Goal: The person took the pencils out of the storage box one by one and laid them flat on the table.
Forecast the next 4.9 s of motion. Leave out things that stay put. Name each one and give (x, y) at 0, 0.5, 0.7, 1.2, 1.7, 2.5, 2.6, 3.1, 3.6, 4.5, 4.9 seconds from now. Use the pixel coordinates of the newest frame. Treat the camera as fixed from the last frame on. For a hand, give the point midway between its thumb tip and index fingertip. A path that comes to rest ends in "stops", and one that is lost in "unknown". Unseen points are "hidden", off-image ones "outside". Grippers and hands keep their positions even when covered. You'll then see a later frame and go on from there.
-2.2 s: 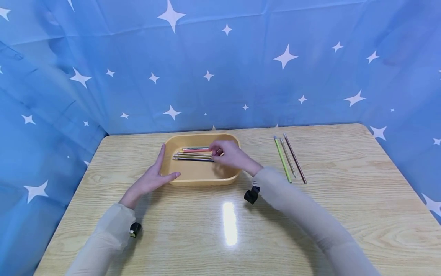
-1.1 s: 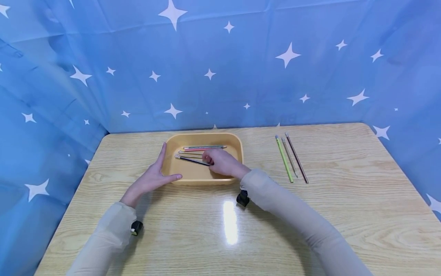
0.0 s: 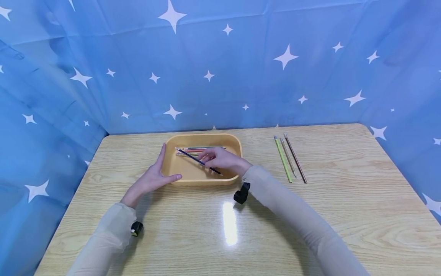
dark blue pencil: (199, 161) (200, 155) (201, 151) (212, 151) (241, 150) (291, 152) (294, 152) (304, 157) stops
right hand: (207, 163) (207, 157) (209, 154) (221, 153) (249, 152) (298, 153) (301, 153) (310, 158) (309, 160) (308, 156) (301, 152)

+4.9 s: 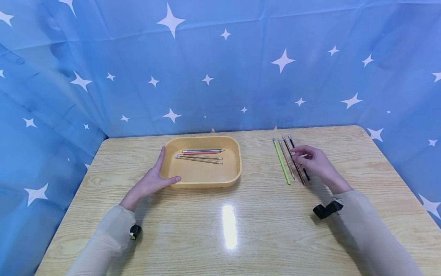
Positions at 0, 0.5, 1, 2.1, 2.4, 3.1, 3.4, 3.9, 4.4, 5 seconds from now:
right hand: (299, 154) (287, 150) (274, 151) (237, 153) (232, 152) (210, 157) (206, 158) (207, 160) (208, 161) (207, 164)

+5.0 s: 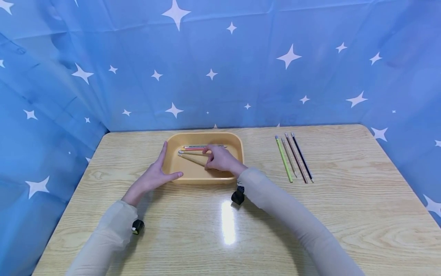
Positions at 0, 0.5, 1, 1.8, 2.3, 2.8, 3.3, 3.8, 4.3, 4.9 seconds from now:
tan wooden pencil: (200, 163) (200, 162) (199, 158) (214, 147) (240, 142) (259, 149) (272, 155) (278, 156) (279, 157) (281, 158)
right hand: (209, 161) (207, 160) (206, 161) (221, 150) (248, 145) (267, 151) (278, 156) (285, 157) stops

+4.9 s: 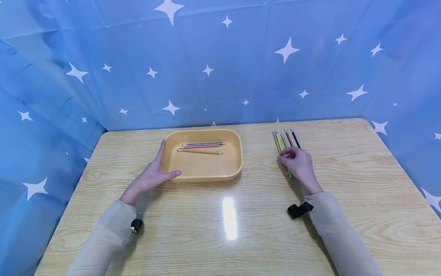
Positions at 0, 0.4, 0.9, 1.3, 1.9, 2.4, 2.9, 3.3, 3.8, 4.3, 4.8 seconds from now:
right hand: (286, 156) (287, 155) (290, 157) (290, 154) (270, 143) (239, 143) (212, 153) (206, 152) (208, 152) (211, 152) (207, 155)

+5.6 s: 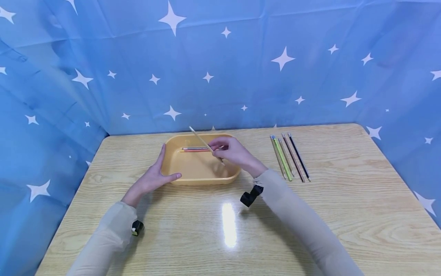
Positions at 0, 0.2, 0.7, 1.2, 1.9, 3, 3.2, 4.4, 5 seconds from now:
yellow wooden pencil: (207, 146) (219, 143) (249, 145) (266, 149) (272, 154) stops
right hand: (216, 150) (227, 148) (256, 150) (273, 152) (279, 156) (279, 158) (276, 156) (223, 155) (204, 155)

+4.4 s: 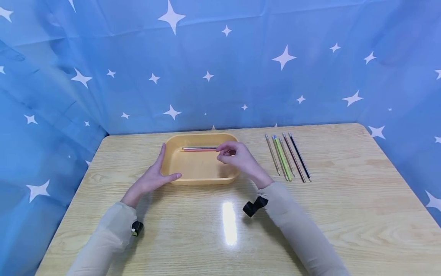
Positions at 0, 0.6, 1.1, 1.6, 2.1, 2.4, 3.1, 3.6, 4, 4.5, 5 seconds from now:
teal pencil: (203, 147) (203, 147) (203, 147) (203, 147) (208, 160) (205, 162) (201, 157) (207, 153) (222, 154) (252, 155) (289, 156)
red pencil: (201, 150) (201, 150) (201, 150) (201, 150) (206, 162) (202, 164) stops
right hand: (223, 155) (204, 155) (202, 151) (203, 151) (206, 159) (205, 163) (200, 155) (206, 148) (221, 147) (251, 146) (289, 146)

